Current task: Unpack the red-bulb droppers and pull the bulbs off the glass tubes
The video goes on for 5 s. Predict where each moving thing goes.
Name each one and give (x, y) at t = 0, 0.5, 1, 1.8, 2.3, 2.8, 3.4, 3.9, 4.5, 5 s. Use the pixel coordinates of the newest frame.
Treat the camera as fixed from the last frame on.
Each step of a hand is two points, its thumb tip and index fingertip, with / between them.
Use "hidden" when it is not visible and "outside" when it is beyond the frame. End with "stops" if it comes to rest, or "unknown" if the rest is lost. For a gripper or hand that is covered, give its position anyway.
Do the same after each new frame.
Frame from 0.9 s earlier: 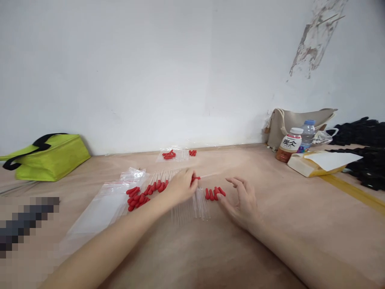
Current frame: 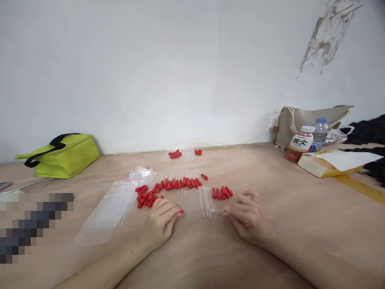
red rubber bulb: (180, 211) (172, 193) (145, 181) hidden hidden hidden hidden hidden hidden hidden
clear glass dropper tube: (220, 211) (214, 186) (196, 196) hidden hidden hidden hidden hidden hidden hidden
red rubber bulb: (205, 177) (205, 177) (205, 177) (205, 177) (203, 185) (201, 194) (193, 221) (188, 223) (147, 176) (146, 187)
clear glass dropper tube: (197, 172) (197, 172) (197, 172) (197, 172) (207, 181) (218, 193) (205, 221) (211, 224) (208, 187) hidden
left hand: (183, 217)/(186, 219) (169, 198)/(174, 189) (146, 183)/(142, 177) (160, 178)/(158, 179) (212, 173)/(201, 172) (202, 194)/(200, 193) (195, 224)/(196, 217) (186, 224)/(189, 224) (147, 179)/(145, 176) (148, 188)/(144, 187)
right hand: (224, 214)/(221, 217) (219, 189)/(216, 192) (194, 207)/(198, 205) (202, 193)/(204, 191) (230, 190)/(230, 194) (227, 199)/(231, 179) (211, 222)/(207, 220) (220, 223)/(217, 223) (211, 188)/(207, 192) (197, 204)/(202, 200)

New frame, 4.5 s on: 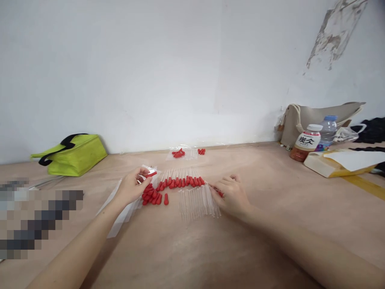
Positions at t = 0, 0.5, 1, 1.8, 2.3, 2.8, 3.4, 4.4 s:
red rubber bulb: (152, 174) (151, 185) hidden hidden hidden hidden hidden hidden
red rubber bulb: hidden hidden hidden (160, 181) (183, 202) (198, 221) (200, 230) (153, 179)
clear glass dropper tube: hidden hidden hidden (166, 172) (199, 198) (210, 222) (212, 230) (199, 189)
left hand: (152, 177)/(150, 174) (153, 185)/(149, 185) (158, 180)/(154, 182) (166, 174)/(163, 172) (186, 201)/(186, 201) (199, 225)/(201, 220) (198, 230)/(199, 232) (153, 180)/(150, 179)
right hand: (214, 187)/(211, 190) (201, 202)/(205, 198) (203, 201)/(206, 193) (232, 193)/(229, 192) (223, 212)/(225, 192) (216, 222)/(213, 223) (219, 229)/(220, 231) (201, 192)/(198, 195)

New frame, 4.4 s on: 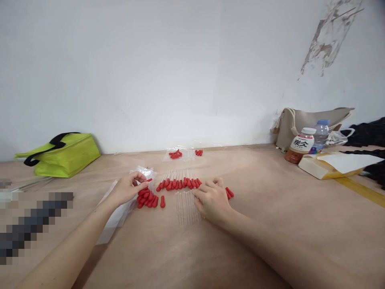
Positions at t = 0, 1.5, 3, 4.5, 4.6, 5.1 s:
red rubber bulb: hidden (183, 182) (191, 225) hidden hidden hidden
clear glass dropper tube: hidden hidden (204, 224) (196, 196) hidden hidden
left hand: (149, 182)/(145, 181) (187, 181)/(181, 184) (187, 226)/(192, 227) (137, 180)/(135, 184) (137, 178)/(135, 181) (178, 185)/(172, 184)
right hand: (198, 194)/(195, 198) (222, 195)/(222, 199) (213, 224)/(211, 225) (184, 220)/(197, 209) (185, 216)/(198, 206) (225, 194)/(225, 199)

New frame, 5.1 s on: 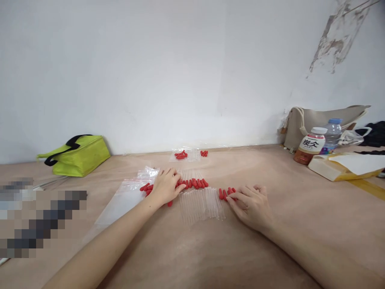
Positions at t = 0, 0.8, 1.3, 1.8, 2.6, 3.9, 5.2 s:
red rubber bulb: (179, 184) (192, 201) (200, 218) (194, 219) (150, 171) hidden hidden
clear glass dropper tube: hidden (206, 195) (212, 218) (212, 221) (204, 192) hidden hidden
red rubber bulb: hidden hidden hidden hidden hidden (170, 185) (196, 191)
left hand: (184, 184)/(178, 183) (182, 204)/(186, 203) (198, 223)/(202, 214) (190, 221)/(195, 223) (152, 173)/(147, 170) (177, 186)/(171, 187) (189, 194)/(185, 203)
right hand: (231, 194)/(231, 198) (223, 210)/(223, 190) (215, 219)/(212, 217) (221, 220)/(219, 220) (207, 192)/(206, 198) (223, 193)/(224, 196) (231, 204)/(231, 185)

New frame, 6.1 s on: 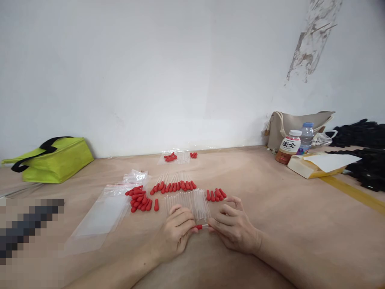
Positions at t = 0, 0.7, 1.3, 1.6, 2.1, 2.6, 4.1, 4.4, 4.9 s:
red rubber bulb: (198, 227) (143, 175) (139, 189) (136, 190) hidden hidden hidden hidden hidden
clear glass dropper tube: (208, 226) (197, 191) (191, 201) hidden hidden hidden hidden hidden hidden
red rubber bulb: hidden hidden hidden hidden (161, 186) (170, 196) (184, 229) (172, 201) (137, 180)
clear glass dropper tube: hidden hidden hidden hidden hidden (185, 188) (201, 228) (207, 199) (193, 197)
left hand: (194, 227)/(198, 229) (143, 177)/(142, 172) (147, 191)/(143, 191) (147, 190)/(142, 193) (163, 187)/(157, 187) (164, 198)/(165, 197) (178, 229)/(184, 230) (165, 206)/(172, 198) (138, 182)/(133, 177)
right hand: (213, 224)/(212, 225) (202, 194)/(199, 196) (188, 210)/(191, 207) (184, 219)/(192, 210) (210, 193)/(210, 196) (211, 205)/(209, 190) (211, 223)/(211, 224) (215, 199)/(210, 199) (197, 197)/(197, 202)

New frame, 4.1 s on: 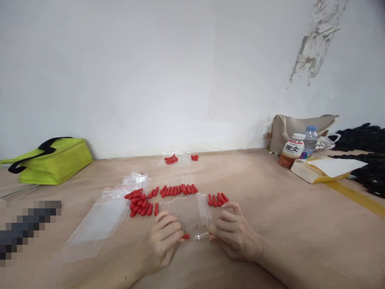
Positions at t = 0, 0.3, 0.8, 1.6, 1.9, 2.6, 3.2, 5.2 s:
red rubber bulb: (186, 236) (173, 206) (138, 182) hidden hidden hidden hidden hidden
clear glass dropper tube: (203, 235) (210, 204) (195, 201) hidden hidden hidden hidden hidden
red rubber bulb: (164, 191) (164, 191) (164, 191) (164, 191) (164, 191) (156, 181) (186, 224) hidden
clear glass dropper tube: hidden hidden (160, 182) (160, 182) (160, 182) (164, 171) (200, 224) hidden
left hand: (179, 235)/(185, 237) (166, 211)/(174, 203) (139, 185)/(134, 180) (135, 184)/(133, 187) (151, 188)/(149, 190) (155, 186)/(154, 187) (177, 228)/(184, 222) unknown
right hand: (215, 230)/(214, 231) (218, 204)/(213, 204) (199, 201)/(199, 207) (186, 225)/(196, 213) (201, 199)/(206, 199) (223, 197)/(221, 198) (207, 224)/(204, 221) (184, 222)/(191, 213)

